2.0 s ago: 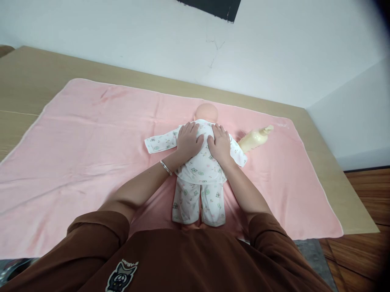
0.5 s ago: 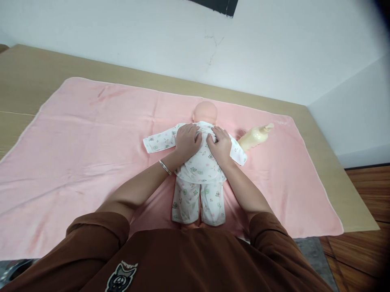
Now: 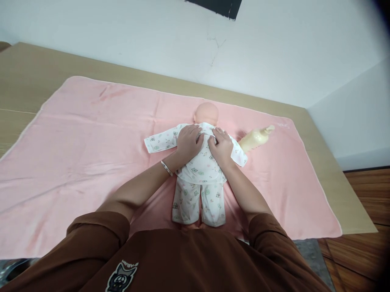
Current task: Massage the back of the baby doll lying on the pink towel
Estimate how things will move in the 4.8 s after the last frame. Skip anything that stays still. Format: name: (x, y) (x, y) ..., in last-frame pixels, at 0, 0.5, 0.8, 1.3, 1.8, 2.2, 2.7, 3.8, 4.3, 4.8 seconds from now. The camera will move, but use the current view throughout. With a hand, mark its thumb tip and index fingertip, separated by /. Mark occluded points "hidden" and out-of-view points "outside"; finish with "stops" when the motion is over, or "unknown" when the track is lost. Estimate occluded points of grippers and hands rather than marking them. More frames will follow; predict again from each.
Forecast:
left hand: (203, 134)/(203, 129) (202, 134)/(202, 128) (202, 134)/(202, 124) (202, 134)/(200, 124) (198, 132)/(195, 120) (198, 132)/(193, 119) (220, 136)/(224, 125) (251, 118)/(260, 122) (223, 130)/(236, 133) (216, 133)/(239, 140)
right hand: (213, 137)/(211, 129) (212, 137)/(211, 128) (210, 136)/(210, 124) (212, 136)/(212, 125) (205, 139)/(204, 127) (204, 139)/(205, 126) (226, 148)/(223, 131) (273, 134)/(261, 128) (251, 130)/(250, 116) (219, 146)/(223, 119)

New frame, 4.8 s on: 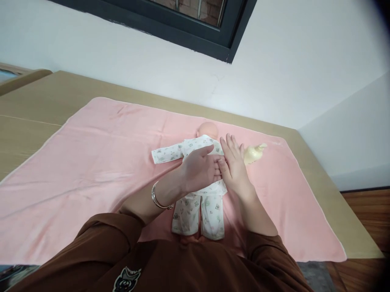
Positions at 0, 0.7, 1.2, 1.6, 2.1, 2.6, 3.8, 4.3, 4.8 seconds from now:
left hand: (216, 147)/(235, 154) (223, 156)/(244, 166) (219, 163)/(225, 158) unknown
right hand: (219, 158)/(222, 137) (203, 187)/(211, 153) (189, 216)/(189, 173) (202, 187)/(213, 150) (198, 165)/(195, 147) (203, 155)/(207, 144) (202, 155)/(200, 145) (208, 150)/(213, 141) (209, 151)/(211, 144)

